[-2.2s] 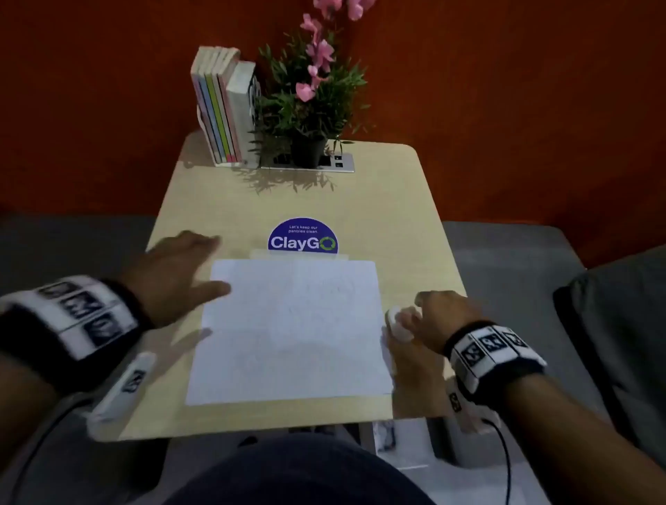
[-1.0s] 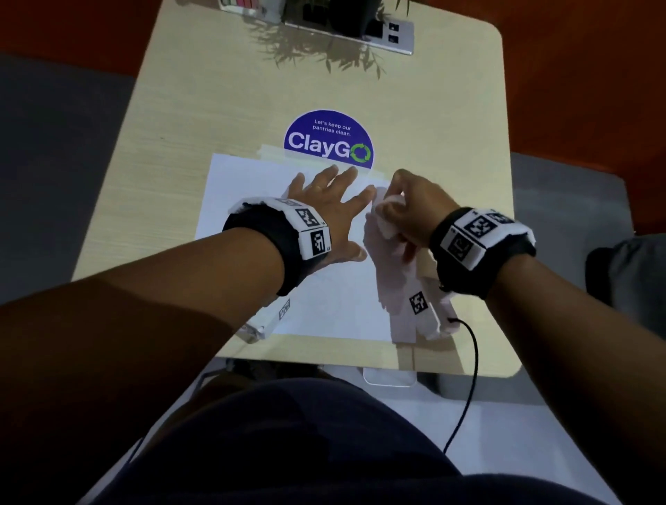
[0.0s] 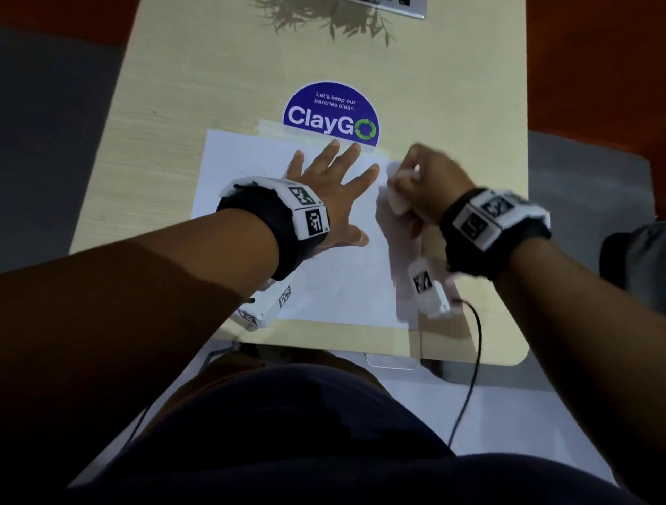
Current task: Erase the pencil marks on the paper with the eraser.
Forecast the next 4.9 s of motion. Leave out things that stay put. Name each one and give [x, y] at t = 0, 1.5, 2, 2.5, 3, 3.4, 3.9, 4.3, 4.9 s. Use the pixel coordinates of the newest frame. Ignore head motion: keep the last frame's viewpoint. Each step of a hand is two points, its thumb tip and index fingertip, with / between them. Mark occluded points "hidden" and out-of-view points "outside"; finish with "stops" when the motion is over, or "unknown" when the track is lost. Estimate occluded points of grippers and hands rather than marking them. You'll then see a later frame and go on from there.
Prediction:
white eraser: [401, 193] [387, 167] [388, 159] [391, 178] [397, 188] [397, 166] [391, 207] [393, 176] [393, 166]
right hand: [397, 178]/[399, 179] [384, 160]/[388, 156] [383, 153]/[386, 151] [386, 172]/[390, 167] [394, 178]/[398, 173] [392, 159]/[398, 154] [387, 198]/[392, 194] [388, 169]/[395, 162] [387, 159]/[393, 152]

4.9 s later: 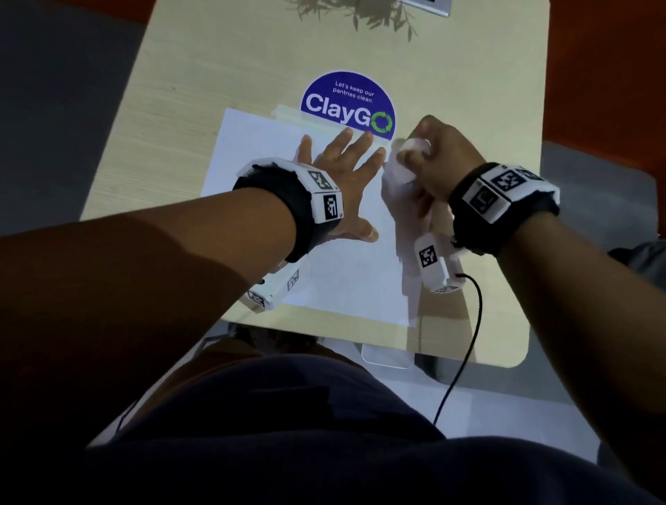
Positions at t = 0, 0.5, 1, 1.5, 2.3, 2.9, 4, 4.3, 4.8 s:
white eraser: [407, 161] [393, 194] [387, 188] [390, 153] [380, 184] [377, 178] [385, 184] [387, 179] [388, 175]
left hand: [377, 232]/[380, 147] [377, 231]/[372, 144] [360, 225]/[362, 142] [360, 226]/[361, 143] [361, 227]/[355, 140] stops
right hand: [401, 154]/[409, 147] [391, 184]/[398, 177] [383, 178]/[388, 169] [387, 144]/[391, 138] [373, 175]/[379, 166] [369, 170]/[373, 160] [382, 177]/[388, 168] [385, 174]/[387, 165] [383, 169]/[387, 161]

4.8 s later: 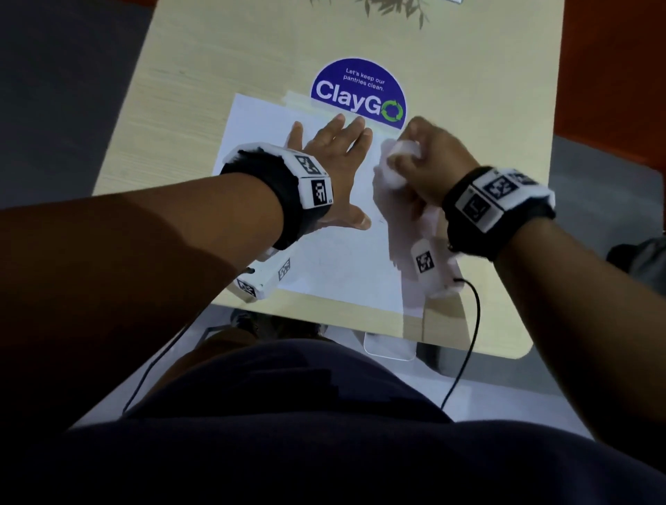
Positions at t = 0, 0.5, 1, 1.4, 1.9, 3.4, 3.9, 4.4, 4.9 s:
white eraser: [399, 165] [400, 198] [405, 144] [404, 159] [409, 174] [402, 218] [405, 229] [407, 237] [404, 205]
left hand: [369, 221]/[364, 129] [368, 219]/[364, 128] [370, 219]/[366, 129] [368, 220]/[365, 128] [370, 220]/[365, 128] [372, 262]/[385, 168] stops
right hand: [394, 158]/[397, 150] [398, 191]/[404, 185] [402, 136]/[406, 129] [397, 148]/[403, 142] [407, 169]/[412, 162] [403, 209]/[410, 206] [403, 222]/[410, 217] [410, 228]/[412, 226] [403, 194]/[408, 195]

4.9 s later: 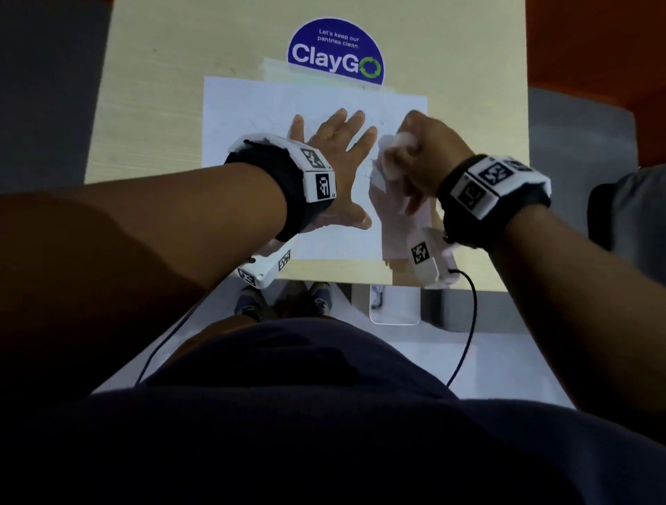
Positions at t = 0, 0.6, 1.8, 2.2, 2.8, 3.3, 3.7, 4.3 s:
white eraser: [394, 156] [385, 167] [389, 198] [385, 180] [402, 188] [387, 144] [384, 162] [384, 143]
right hand: [392, 145]/[398, 146] [382, 156]/[388, 154] [386, 191]/[391, 187] [387, 171]/[389, 168] [398, 182]/[405, 178] [385, 136]/[390, 134] [384, 154]/[389, 150] [379, 142]/[384, 136]

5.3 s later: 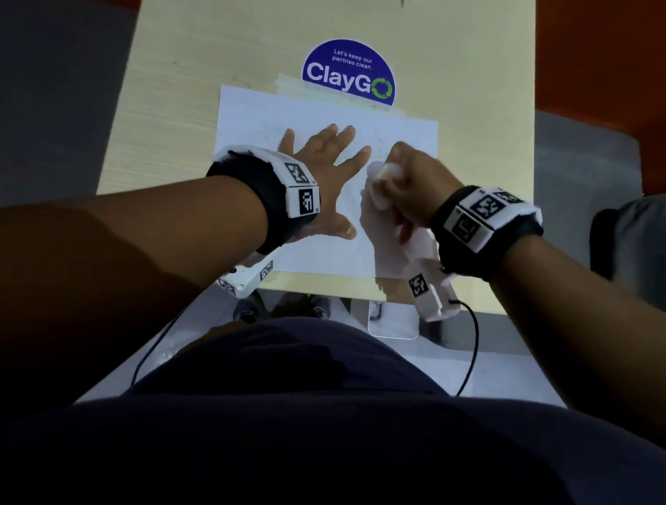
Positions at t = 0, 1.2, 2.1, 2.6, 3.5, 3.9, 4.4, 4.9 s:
white eraser: [384, 186] [378, 177] [373, 167] [372, 162] [373, 196] [380, 168] [381, 212] [382, 215]
left hand: [354, 230]/[364, 143] [353, 229]/[357, 137] [354, 229]/[353, 133] [354, 230]/[352, 135] [354, 229]/[352, 134] [357, 230]/[353, 133] [355, 230]/[352, 135] [361, 246]/[363, 154]
right hand: [383, 180]/[384, 176] [374, 167]/[380, 165] [368, 156]/[373, 155] [366, 151]/[372, 151] [368, 184]/[376, 182] [375, 159]/[385, 155] [377, 205]/[383, 202] [387, 211]/[387, 207]

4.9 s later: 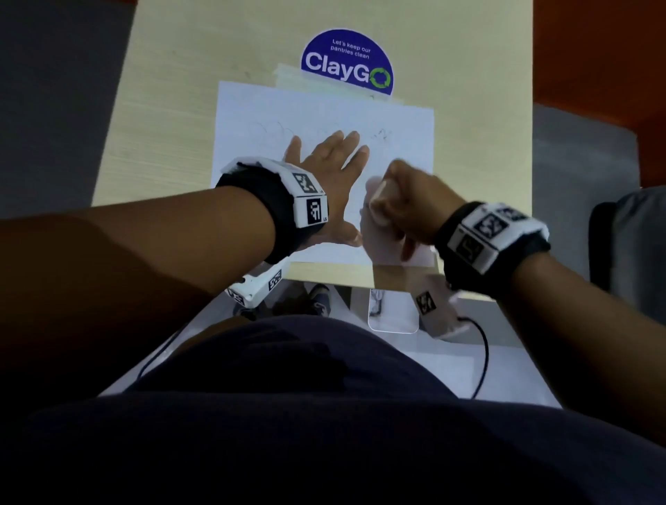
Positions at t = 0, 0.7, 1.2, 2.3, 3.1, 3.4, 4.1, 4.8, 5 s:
white eraser: [382, 203] [377, 213] [394, 185] [398, 188] [378, 182] [385, 156] [363, 190] stops
white sheet of paper: [322, 174] [322, 174] [322, 174] [322, 174] [322, 174] [323, 169] [333, 165] stops
left hand: [361, 235]/[362, 143] [358, 237]/[362, 144] [362, 239]/[364, 144] [362, 239]/[363, 143] [361, 239]/[357, 138] [359, 231]/[351, 130] [347, 219]/[342, 125] stops
right hand: [387, 199]/[387, 196] [375, 202]/[382, 203] [390, 186]/[396, 183] [397, 186]/[400, 184] [375, 171]/[383, 171] [383, 149]/[391, 141] [363, 176]/[367, 177] [356, 176]/[366, 177] [359, 171]/[367, 173]

